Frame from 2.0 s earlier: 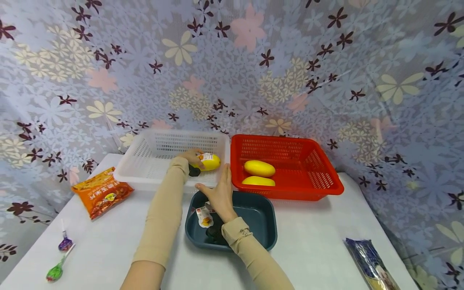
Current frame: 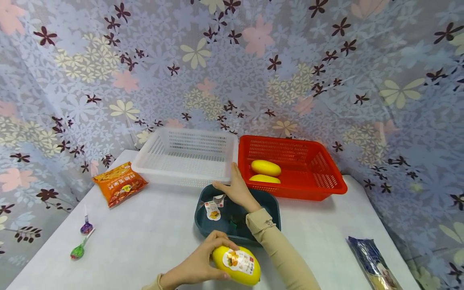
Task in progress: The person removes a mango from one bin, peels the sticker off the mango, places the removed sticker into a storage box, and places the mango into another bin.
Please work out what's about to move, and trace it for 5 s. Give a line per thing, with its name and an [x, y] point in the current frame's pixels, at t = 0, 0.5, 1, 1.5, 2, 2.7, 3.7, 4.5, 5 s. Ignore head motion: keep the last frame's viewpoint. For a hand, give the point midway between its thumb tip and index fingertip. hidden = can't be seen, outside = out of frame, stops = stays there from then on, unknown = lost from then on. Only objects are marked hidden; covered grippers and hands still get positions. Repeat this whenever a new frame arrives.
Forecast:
white printed fruit sticker: [239, 261] [241, 269] [234, 263] [237, 261] [237, 260] [237, 261] [240, 261] [244, 262] [217, 202]
left hand: [239, 256] [243, 268] [236, 262] [235, 259] [233, 257] [229, 260] [228, 251] [242, 252] [219, 204]
right hand: [230, 172] [242, 197] [244, 239] [240, 256] [240, 259] [238, 260] [238, 261] stops

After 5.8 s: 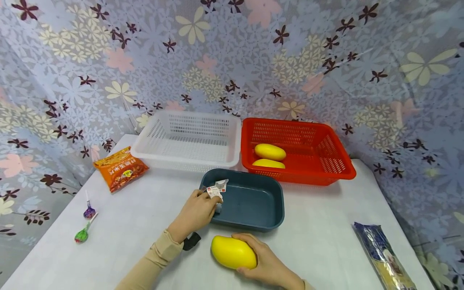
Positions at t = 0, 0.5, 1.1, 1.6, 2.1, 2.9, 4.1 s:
yellow mango: [234, 253] [233, 252] [237, 254] [276, 225] [305, 193] [290, 135] [268, 142]
left hand: [225, 203] [231, 204] [242, 172] [251, 165] [261, 162] stops
right hand: [239, 249] [238, 249] [243, 249] [280, 222] [312, 190] [298, 131] [284, 132]

